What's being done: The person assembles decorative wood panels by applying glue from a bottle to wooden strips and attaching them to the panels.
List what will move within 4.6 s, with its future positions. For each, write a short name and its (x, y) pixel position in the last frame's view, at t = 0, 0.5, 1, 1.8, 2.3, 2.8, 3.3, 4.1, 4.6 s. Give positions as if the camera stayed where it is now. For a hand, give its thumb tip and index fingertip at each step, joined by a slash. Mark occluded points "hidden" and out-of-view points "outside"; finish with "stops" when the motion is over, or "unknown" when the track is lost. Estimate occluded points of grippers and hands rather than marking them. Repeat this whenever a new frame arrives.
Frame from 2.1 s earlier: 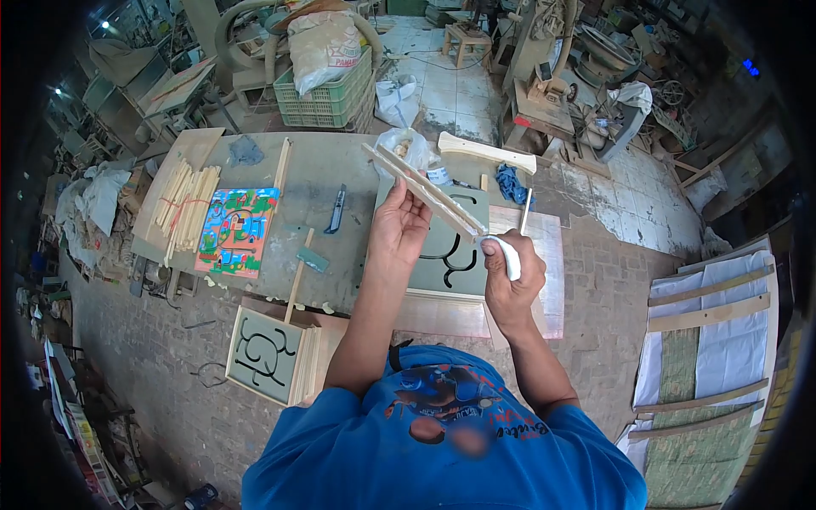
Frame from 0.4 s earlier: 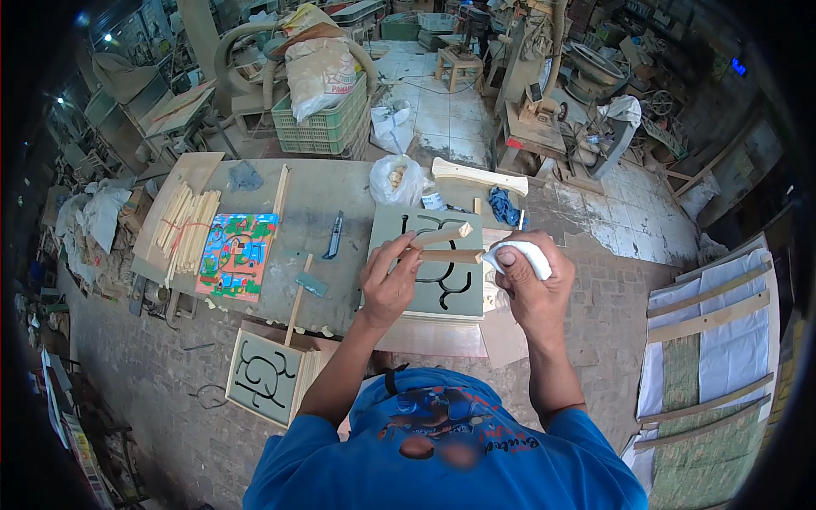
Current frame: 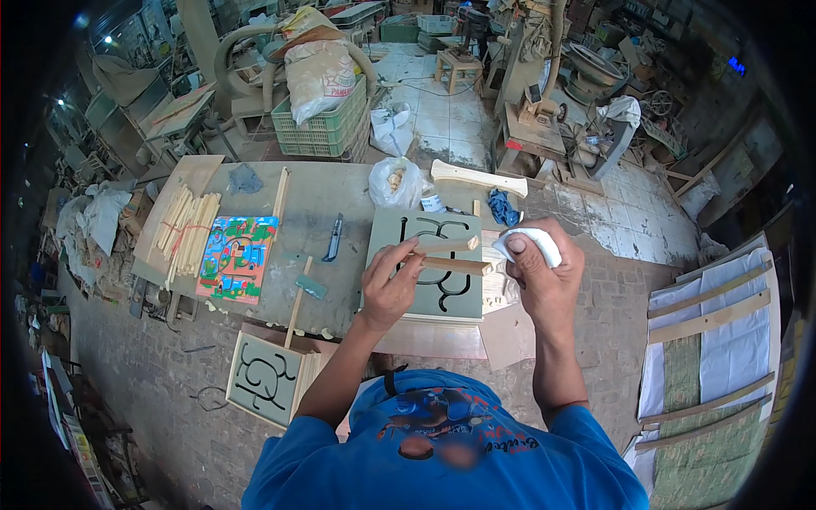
white glue bottle: (534, 245) (525, 239) (549, 229) (538, 285) stops
thin pale wooden strip: (440, 246) (443, 249) (389, 238) (413, 295) (321, 340) (312, 307) (313, 308) (272, 323) (403, 262)
thin pale wooden strip: (449, 265) (456, 265) (380, 242) (401, 299) (311, 344) (303, 313) (303, 312) (262, 326) (390, 263)
left hand: (416, 264)/(418, 255) (423, 266)/(426, 255) (395, 269)/(395, 256) (383, 290)/(396, 275) (299, 337)/(307, 321) (287, 302)/(294, 290) (296, 301)/(303, 291) (257, 326)/(264, 307) (380, 261)/(393, 249)
right hand: (510, 238)/(508, 237) (497, 237)/(497, 234) (564, 222)/(546, 216) (531, 274)/(524, 285) (533, 258)/(528, 265) (549, 248)/(543, 260) (553, 265)/(547, 270) (573, 279)/(564, 285) (423, 266)/(409, 273)

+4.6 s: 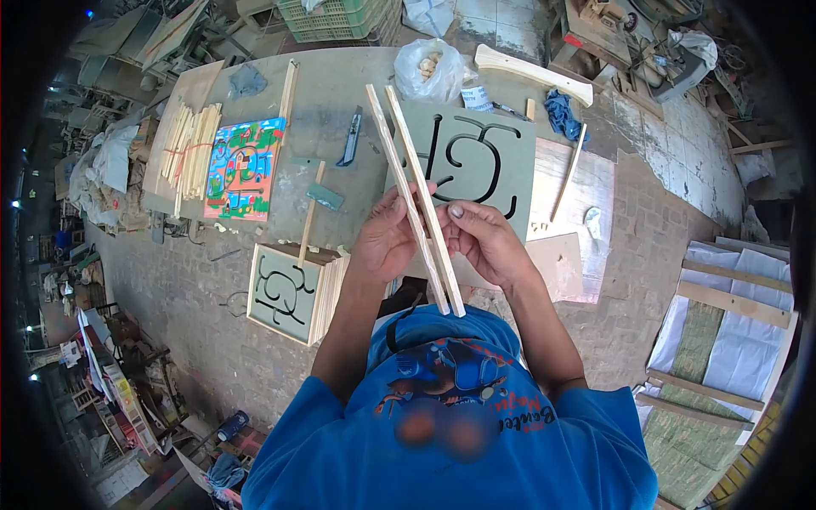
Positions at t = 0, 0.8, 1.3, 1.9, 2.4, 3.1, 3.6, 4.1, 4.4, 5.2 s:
thin pale wooden strip: (427, 201) (517, 172) (566, 167) (528, 177) (523, 178) stops
thin pale wooden strip: (408, 201) (334, 182) (315, 195) (313, 203) (313, 201) (316, 204) (319, 204) (334, 173) (372, 145) (386, 162)
left hand: (393, 200)/(414, 181) (323, 178)/(337, 164) (300, 181)/(313, 170) (300, 190)/(307, 182) (300, 188)/(307, 180) (303, 190)/(310, 184) (306, 189)/(313, 183) (326, 165)/(325, 159) (375, 141)/(366, 125) (390, 163)/(386, 150)
right hand: (457, 210)/(435, 218) (528, 172)/(518, 172) (573, 184)/(570, 181) (535, 192)/(544, 190) (530, 192)/(540, 189) unknown

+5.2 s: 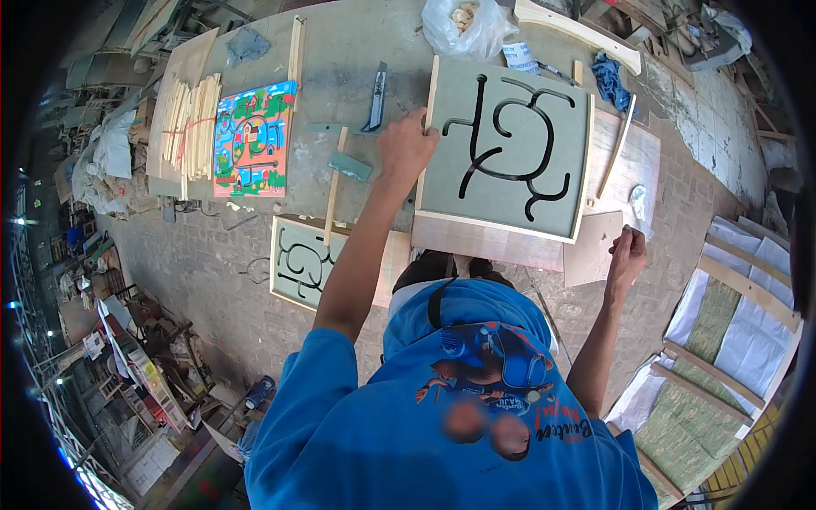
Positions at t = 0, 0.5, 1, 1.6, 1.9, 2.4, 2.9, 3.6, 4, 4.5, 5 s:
thin pale wooden strip: (426, 131) (425, 132) (425, 132) (424, 131) (416, 137) (404, 142) stops
right hand: (628, 227)/(621, 233) (625, 223)/(617, 230) (620, 220)/(613, 227) (621, 207)/(613, 213) (504, 160)/(499, 162) (412, 172)/(434, 186) (410, 176)/(429, 188) stops

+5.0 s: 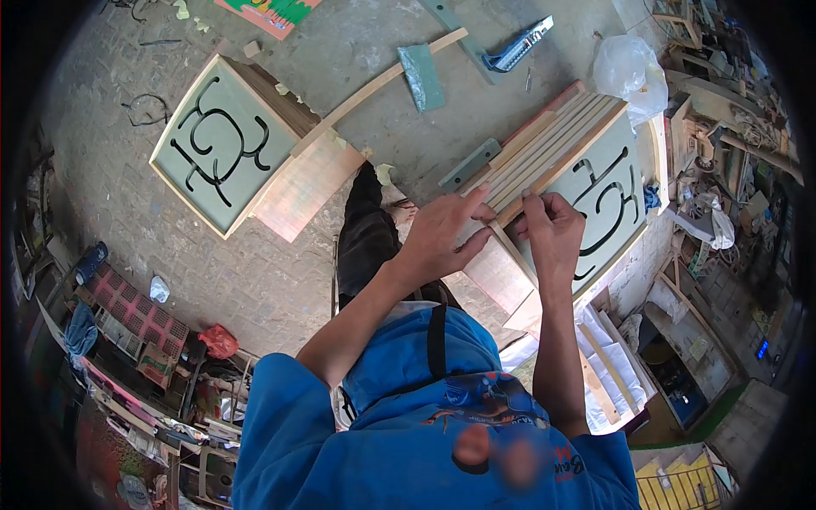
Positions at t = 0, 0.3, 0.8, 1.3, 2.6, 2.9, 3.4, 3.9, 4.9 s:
thin pale wooden strip: (565, 162) (565, 161) (563, 162) (564, 162) (588, 148) (585, 147) (584, 147) (572, 150) (572, 150)
left hand: (485, 232)/(484, 184) (487, 234)/(485, 182) (488, 235)/(480, 179) (487, 235)/(480, 178) (605, 135)/(612, 117) (599, 139)/(607, 115) (600, 139)/(610, 119) (580, 108)/(585, 97) (641, 315)/(647, 302)
right hand: (530, 194)/(525, 212) (530, 194)/(525, 212) (529, 194)/(524, 215) (529, 194)/(524, 215) (608, 167)/(601, 161) (604, 164)/(598, 159) (605, 163)/(599, 159) (656, 277)/(641, 276) (654, 243)/(648, 243)

